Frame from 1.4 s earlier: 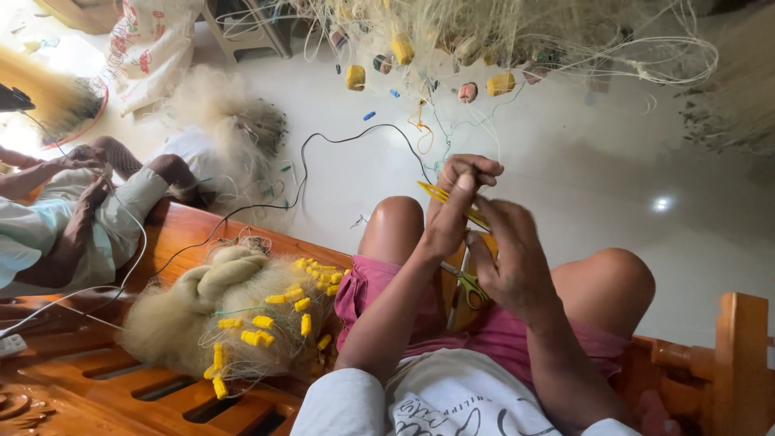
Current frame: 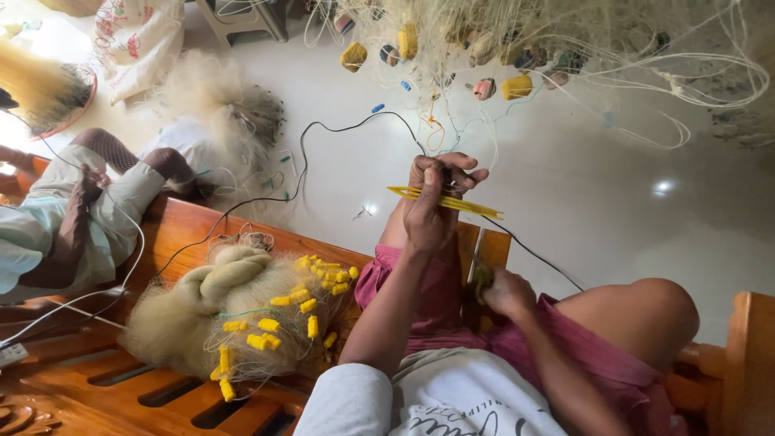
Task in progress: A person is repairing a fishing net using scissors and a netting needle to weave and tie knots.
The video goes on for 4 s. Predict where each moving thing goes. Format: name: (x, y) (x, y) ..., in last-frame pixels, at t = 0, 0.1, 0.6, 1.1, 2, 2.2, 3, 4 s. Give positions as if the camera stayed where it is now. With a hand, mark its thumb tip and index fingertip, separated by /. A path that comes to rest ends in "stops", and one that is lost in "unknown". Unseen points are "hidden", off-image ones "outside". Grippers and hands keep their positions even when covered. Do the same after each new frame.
green-handled scissors: (481, 276) (496, 273) (586, 222) (556, 187) (610, 248) (617, 252) (631, 284) (565, 189)
yellow netting needle: (446, 202) (446, 202) (470, 213) (461, 211) (454, 213) (452, 217) (446, 215) (461, 155)
left hand: (428, 172)/(438, 174) (426, 172)/(437, 173) (456, 183)/(465, 185) (455, 185)/(466, 186) (479, 186)/(465, 202) (475, 189)/(465, 206) (470, 188)/(462, 204) (480, 131)/(472, 142)
right hand: (488, 292)/(491, 283) (497, 287)/(499, 269) (538, 230)/(576, 211) (513, 210)/(548, 181) (551, 250)/(589, 233) (559, 254)/(599, 239) (564, 276)/(608, 265) (545, 201)/(569, 173)

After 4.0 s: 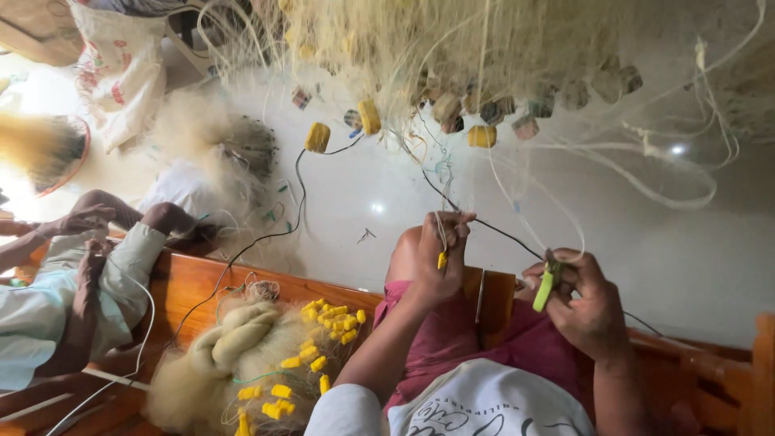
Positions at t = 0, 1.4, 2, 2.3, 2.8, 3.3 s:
green-handled scissors: (549, 276) (545, 260) (531, 266) (564, 243) (551, 228) (537, 226)
yellow netting needle: (442, 259) (446, 237) (465, 223) (457, 234) (459, 241) (460, 243)
left hand: (457, 232)/(451, 245) (468, 212)/(467, 221) (481, 200)/(466, 215) (482, 210)/(471, 226) (471, 215)/(454, 229) (489, 222)/(473, 239)
right hand: (531, 291)/(550, 265) (522, 270)/(533, 240) (517, 266)/(523, 244) (540, 240)/(556, 215) (547, 222)/(549, 200) (502, 244)/(522, 220)

